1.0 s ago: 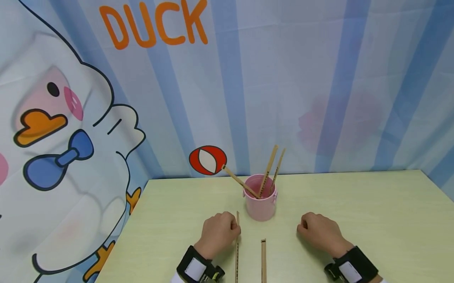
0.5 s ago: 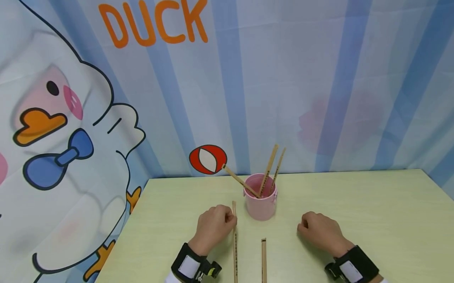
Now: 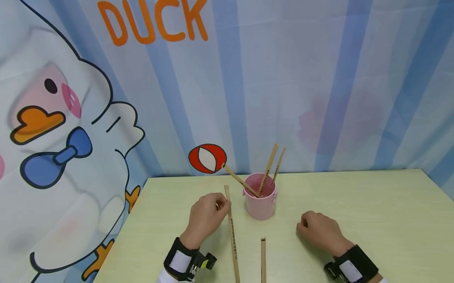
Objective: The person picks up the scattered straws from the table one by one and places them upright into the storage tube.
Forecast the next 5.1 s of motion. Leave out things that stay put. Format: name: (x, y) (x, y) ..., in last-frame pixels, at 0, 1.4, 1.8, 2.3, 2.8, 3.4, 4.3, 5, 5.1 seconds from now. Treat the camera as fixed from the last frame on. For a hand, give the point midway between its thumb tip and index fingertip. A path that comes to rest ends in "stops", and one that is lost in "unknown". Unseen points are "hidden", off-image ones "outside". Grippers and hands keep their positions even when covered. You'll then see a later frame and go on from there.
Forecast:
paper-wrapped straw: (233, 236) (222, 170) (222, 166) (229, 169) (238, 178) (241, 183) stops
left hand: (228, 201) (207, 156) (208, 154) (216, 157) (226, 165) (231, 173) (233, 178) (236, 207) (235, 211)

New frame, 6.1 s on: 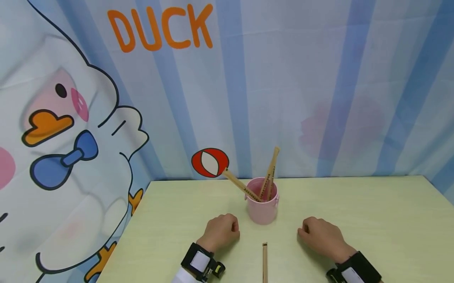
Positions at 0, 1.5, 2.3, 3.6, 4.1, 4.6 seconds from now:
paper-wrapped straw: (265, 270) (265, 271) (269, 272) (270, 265) (279, 253) (285, 228)
right hand: (297, 228) (264, 280) (271, 272) (272, 259) (274, 240) (277, 209)

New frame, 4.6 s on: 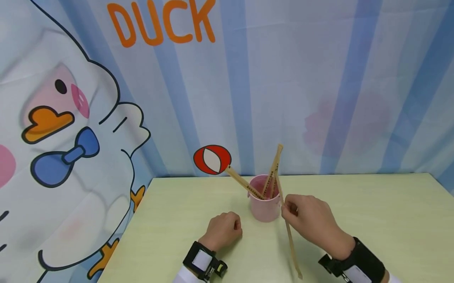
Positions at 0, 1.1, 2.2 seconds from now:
paper-wrapped straw: (288, 226) (290, 153) (281, 159)
right hand: (280, 207) (285, 152) (278, 155)

